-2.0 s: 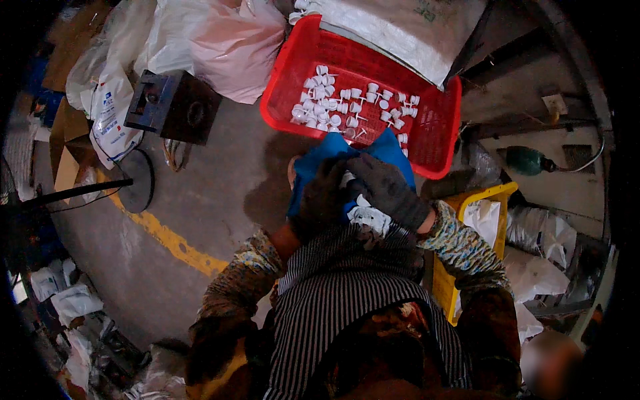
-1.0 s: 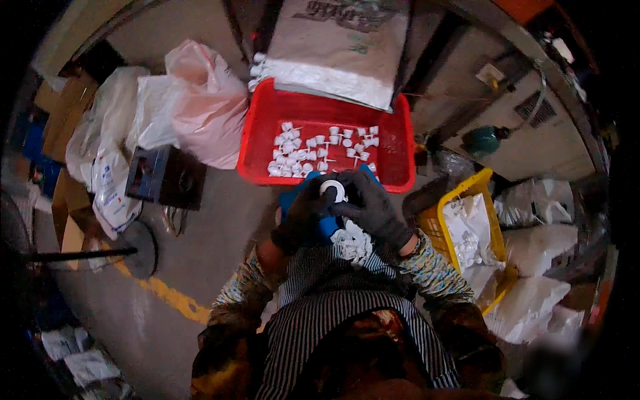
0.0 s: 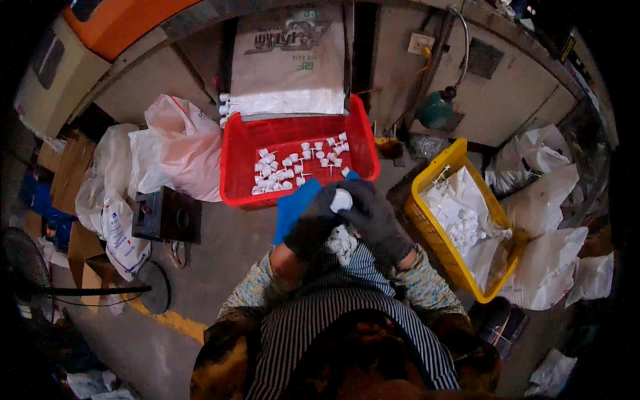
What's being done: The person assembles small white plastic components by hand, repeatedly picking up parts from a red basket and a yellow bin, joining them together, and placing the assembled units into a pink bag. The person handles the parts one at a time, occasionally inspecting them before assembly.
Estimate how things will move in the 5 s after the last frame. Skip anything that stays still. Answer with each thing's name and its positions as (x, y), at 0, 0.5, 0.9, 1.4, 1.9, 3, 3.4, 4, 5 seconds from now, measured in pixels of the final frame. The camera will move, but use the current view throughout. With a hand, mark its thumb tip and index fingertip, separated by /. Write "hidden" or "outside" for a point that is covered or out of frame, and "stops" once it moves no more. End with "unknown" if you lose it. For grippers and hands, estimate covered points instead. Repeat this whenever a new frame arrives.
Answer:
white plastic twin-cup molded part: (341, 202) (347, 194) (303, 179) (278, 189) (293, 183) (328, 111) (338, 90) hidden (258, 115)
crumpled white rag: (342, 244) (342, 244) (342, 244) (367, 232) (356, 223) (406, 84) (418, 36) hidden hidden
left hand: (340, 213)/(339, 192) (337, 201)/(343, 190) (303, 188)/(302, 176) (271, 183)/(268, 173) (287, 185)/(282, 170) (322, 144)/(330, 138) (343, 86)/(348, 80) (320, 84)/(321, 89) (258, 110)/(258, 103)
right hand: (348, 210)/(351, 183) (355, 212)/(362, 184) (353, 214)/(351, 193) (353, 217)/(348, 209) (338, 194)/(328, 195) (325, 160)/(322, 144) outside unknown

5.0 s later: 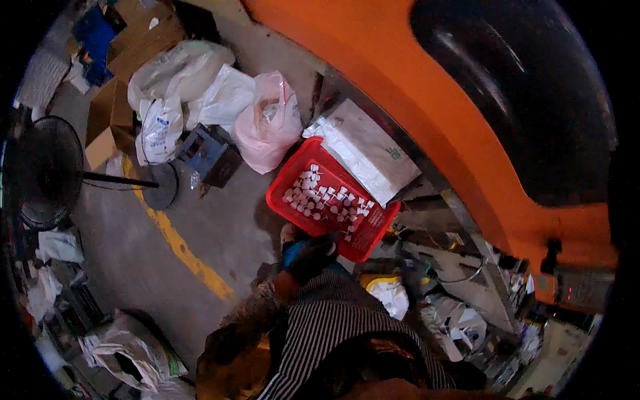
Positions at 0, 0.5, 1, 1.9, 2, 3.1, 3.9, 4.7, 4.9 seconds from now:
white plastic twin-cup molded part: (331, 249) (295, 216) (312, 203) (330, 228) (320, 255) (308, 273) (308, 274) (304, 272) (288, 258)
crumpled white rag: hidden hidden hidden (347, 239) (326, 265) (320, 277) (319, 274) (312, 275) (310, 278)
left hand: (333, 249)/(337, 237) (294, 213)/(295, 209) (310, 200)/(311, 197) (323, 233)/(328, 226) (313, 254)/(319, 246) (310, 275)/(312, 255) (309, 271)/(313, 260) (301, 263)/(307, 258) (289, 256)/(290, 249)
right hand: (410, 254)/(416, 245) (330, 149)/(338, 144) (346, 124)/(348, 125) (336, 235)/(344, 222) (321, 260)/(324, 251) (313, 272)/(317, 267) (312, 272)/(313, 266) (305, 271)/(310, 260) (300, 272)/(305, 259)

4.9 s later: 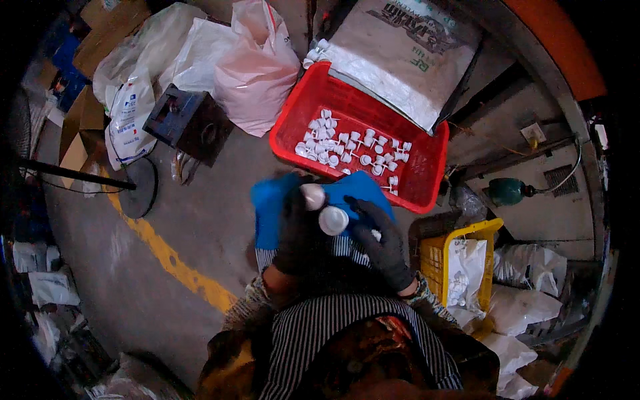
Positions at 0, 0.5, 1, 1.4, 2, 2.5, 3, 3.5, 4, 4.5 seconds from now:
white plastic twin-cup molded part: (324, 209) (297, 164) (277, 147) (284, 132) (270, 77) (234, 96) (215, 54) hidden hidden hidden
crumpled white rag: (375, 236) (326, 187) (326, 219) stops
left hand: (325, 203)/(323, 193) (291, 170)/(283, 139) (272, 128)/(271, 120) (277, 120)/(271, 116) (270, 79)/(268, 60) (228, 78)/(231, 65) (208, 50)/(212, 32) (214, 72)/(215, 59) (211, 83)/(208, 66) (220, 92)/(212, 69)
right hand: (353, 230)/(357, 202) (314, 193)/(313, 161) (325, 210)/(313, 189) (376, 177)/(378, 172) (252, 80)/(250, 71) (251, 62)/(245, 54) (245, 62)/(241, 60) (255, 69)/(252, 69) (237, 66)/(236, 63) (234, 67)/(231, 58)

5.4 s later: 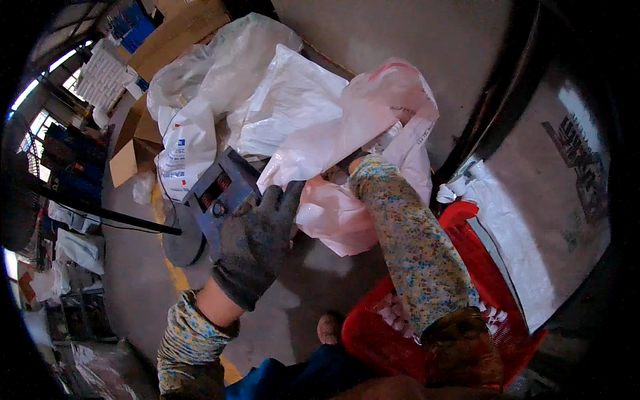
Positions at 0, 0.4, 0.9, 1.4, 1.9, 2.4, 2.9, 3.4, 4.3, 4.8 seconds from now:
white plastic twin-cup molded part: hidden hidden (312, 305) outside outside outside outside outside outside outside
round white plastic cap: hidden hidden (416, 235) outside outside outside outside outside outside outside
pink plastic bag: (353, 156) (358, 160) (361, 169) stops
left hand: (293, 242)/(291, 187) (292, 230)/(293, 189) (312, 286)/(316, 240) outside outside outside outside outside outside unknown
right hand: (330, 140)/(330, 125) (331, 136)/(330, 124) (431, 240)/(411, 213) outside outside outside outside outside outside unknown

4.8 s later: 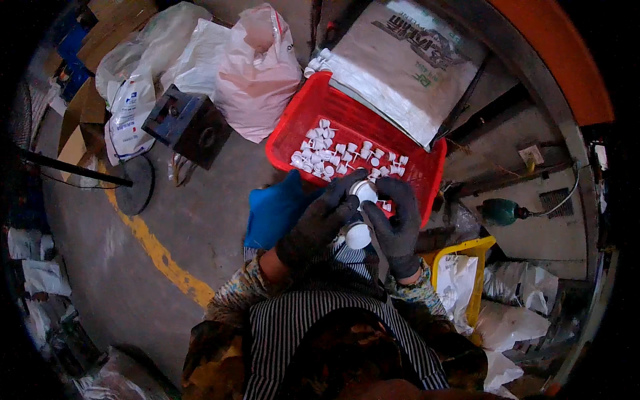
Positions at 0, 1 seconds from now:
round white plastic cap: (366, 192) (360, 209)
left hand: (356, 214)/(364, 180) (369, 221)/(363, 189)
right hand: (366, 208)/(374, 186) (372, 213)/(370, 200)

